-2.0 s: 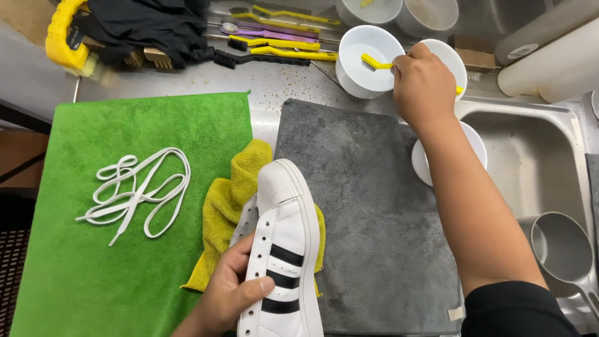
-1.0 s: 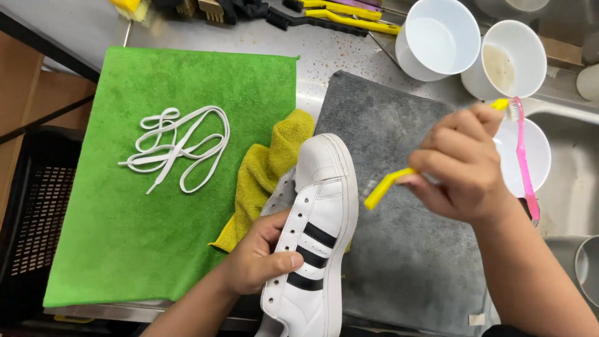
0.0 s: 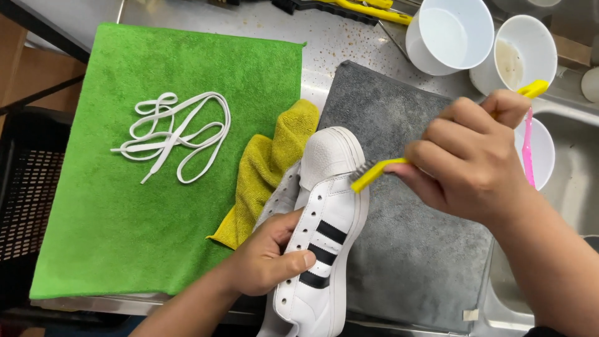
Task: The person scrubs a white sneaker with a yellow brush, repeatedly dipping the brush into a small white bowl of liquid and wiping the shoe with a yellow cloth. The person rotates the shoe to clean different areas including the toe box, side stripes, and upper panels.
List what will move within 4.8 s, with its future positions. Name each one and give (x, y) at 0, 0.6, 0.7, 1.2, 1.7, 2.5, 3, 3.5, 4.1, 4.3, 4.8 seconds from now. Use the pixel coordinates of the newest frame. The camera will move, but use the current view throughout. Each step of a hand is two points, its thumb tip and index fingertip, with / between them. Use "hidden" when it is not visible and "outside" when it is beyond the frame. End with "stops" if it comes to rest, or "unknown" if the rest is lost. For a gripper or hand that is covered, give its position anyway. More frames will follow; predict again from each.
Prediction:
white sneaker with black stripes: (321, 234) (319, 233) (320, 234) (319, 233) (320, 233) (319, 234) (320, 235) (320, 235) (320, 234) (319, 237) (256, 264)
yellow scrub brush: (447, 141) (429, 158) (433, 166) (424, 171) (419, 154) (418, 174) (432, 142) (427, 171) (409, 180) (407, 163) (412, 184)
left hand: (312, 256)/(327, 242) (310, 254)/(326, 233) (310, 256)/(330, 232) (311, 255)/(327, 234) (308, 254)/(322, 233) (308, 255)/(326, 230) (307, 256)/(321, 236) (308, 255)/(324, 234) (308, 255)/(325, 230) (306, 254)/(322, 229) (230, 303)/(245, 253)
right hand: (387, 164)/(427, 162) (371, 183)/(416, 184) (374, 195)/(415, 192) (369, 195)/(413, 196) (367, 176)/(404, 175) (368, 206)/(408, 202) (368, 165)/(413, 169) (369, 196)/(418, 199) (356, 212)/(405, 211) (354, 193)/(394, 187) (385, 170)/(393, 155)

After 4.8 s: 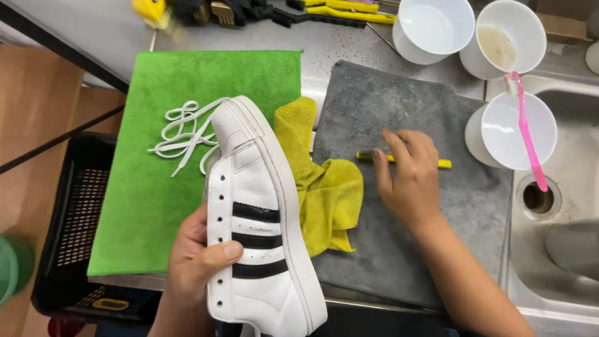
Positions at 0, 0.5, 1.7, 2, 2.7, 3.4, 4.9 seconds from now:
white sneaker with black stripes: (257, 220) (285, 256) (323, 225) (326, 220) (321, 214) (324, 213) (335, 214)
yellow scrub brush: (403, 159) (424, 186) (403, 163) (416, 164) (390, 226) (401, 238) (375, 217)
yellow cloth: (316, 187) (334, 164) (271, 173) stops
left hand: (236, 248)/(249, 212) (294, 267)/(295, 254) (314, 222)/(323, 195) (322, 248)/(323, 220) (312, 244)/(323, 235) (330, 281)/(329, 235) (345, 298)/(319, 221)
right hand: (378, 150)/(384, 135) (304, 219)/(275, 194) (402, 177)/(401, 159) (425, 169)/(417, 164) (386, 228)/(380, 217) (390, 244)/(382, 239) (340, 264)/(363, 244)

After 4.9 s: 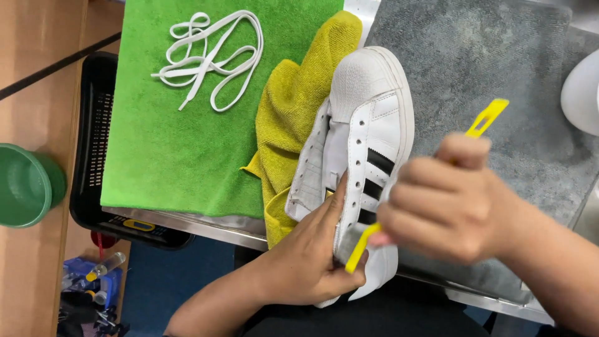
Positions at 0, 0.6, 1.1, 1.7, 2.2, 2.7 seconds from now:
yellow scrub brush: (421, 185) (414, 185) (400, 200) (440, 137) (429, 144) (419, 171)
left hand: (364, 270)/(346, 179) (367, 266)/(348, 179) (362, 277)/(344, 179) (359, 258)/(345, 172) stops
right hand: (369, 244)/(402, 220) (360, 242)/(394, 223) (352, 252)/(382, 231) (372, 185)/(419, 173) (368, 194)/(406, 179) (361, 230)/(398, 206)

